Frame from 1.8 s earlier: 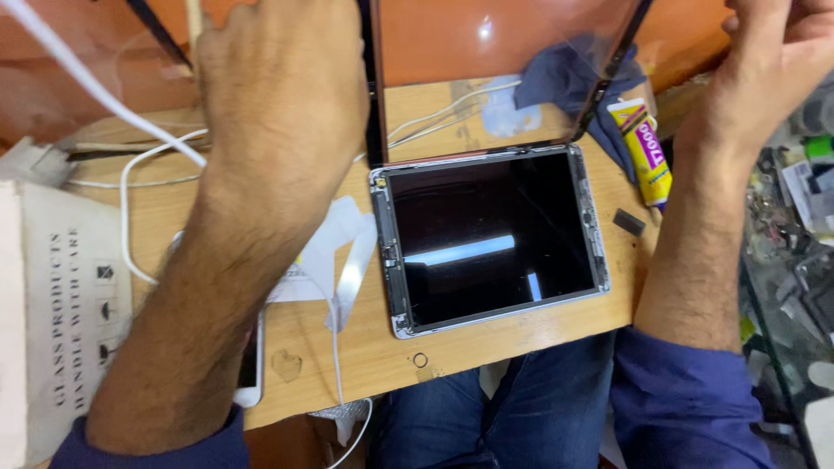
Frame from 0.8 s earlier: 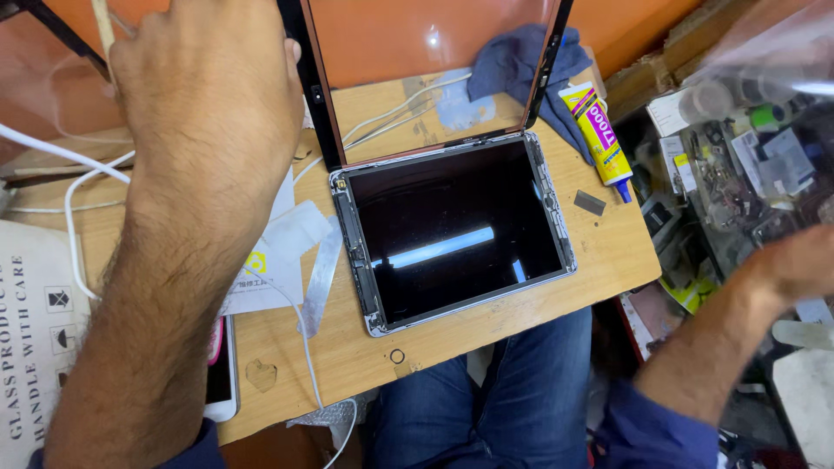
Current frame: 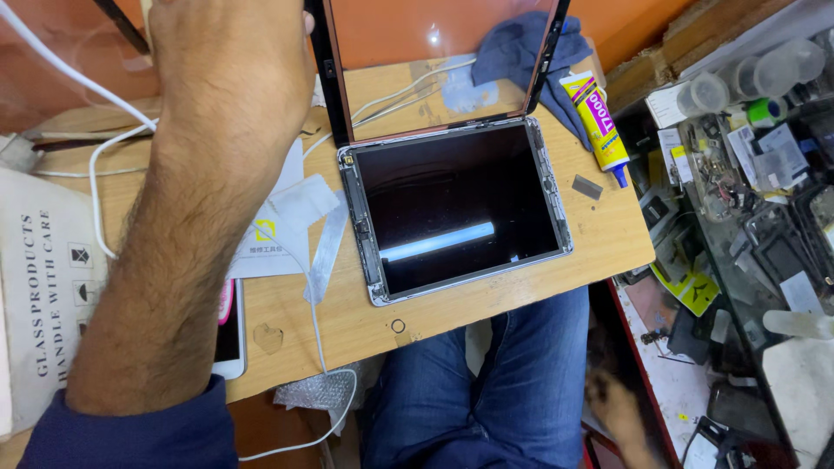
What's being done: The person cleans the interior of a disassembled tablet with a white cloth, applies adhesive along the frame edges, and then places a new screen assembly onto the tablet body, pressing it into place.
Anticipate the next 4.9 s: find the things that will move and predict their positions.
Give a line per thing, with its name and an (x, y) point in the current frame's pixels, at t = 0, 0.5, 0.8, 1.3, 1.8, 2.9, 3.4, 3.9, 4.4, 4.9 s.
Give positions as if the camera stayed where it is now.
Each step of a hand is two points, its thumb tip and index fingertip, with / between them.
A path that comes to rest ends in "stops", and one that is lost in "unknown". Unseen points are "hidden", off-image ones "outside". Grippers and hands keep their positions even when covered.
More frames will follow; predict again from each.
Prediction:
black-framed tablet touchscreen glass: (437, 36) (433, 33) (431, 32) (429, 27) (464, 83) (470, 175) (457, 186) stops
right hand: (575, 358)/(579, 358) (616, 59)/(609, 47) (546, 69)/(535, 72) (538, 89)/(531, 86) (536, 98)/(523, 91) (542, 125)/(515, 101) (539, 136)/(504, 105) (536, 136)/(503, 106) (534, 129)/(495, 102) (543, 119)/(499, 104)

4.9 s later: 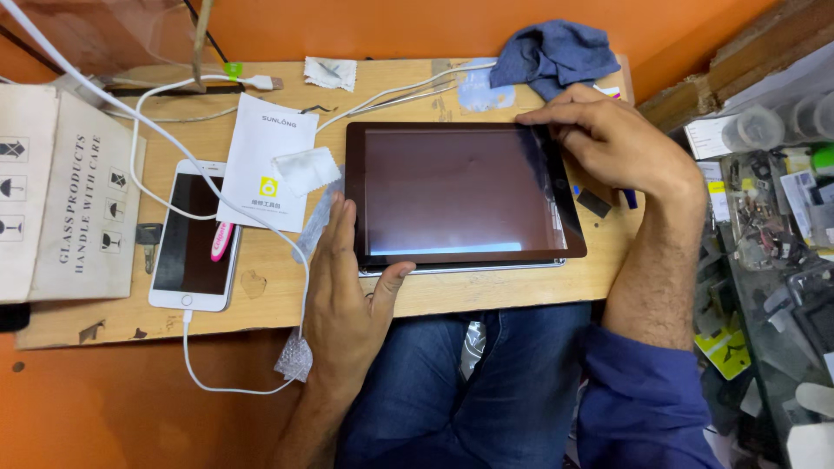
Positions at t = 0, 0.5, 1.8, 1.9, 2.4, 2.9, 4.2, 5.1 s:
left hand: (414, 265)/(345, 206) (416, 266)/(346, 211) (418, 272)/(344, 214) (417, 271)/(343, 213) (416, 272)/(347, 216) (417, 272)/(350, 216) (434, 273)/(353, 223) (431, 273)/(352, 224)
right hand: (565, 138)/(524, 118) (530, 139)/(504, 119) (524, 147)/(498, 122) (523, 142)/(498, 119) (521, 149)/(498, 125) (531, 148)/(495, 125) (562, 146)/(515, 124) (557, 152)/(511, 127)

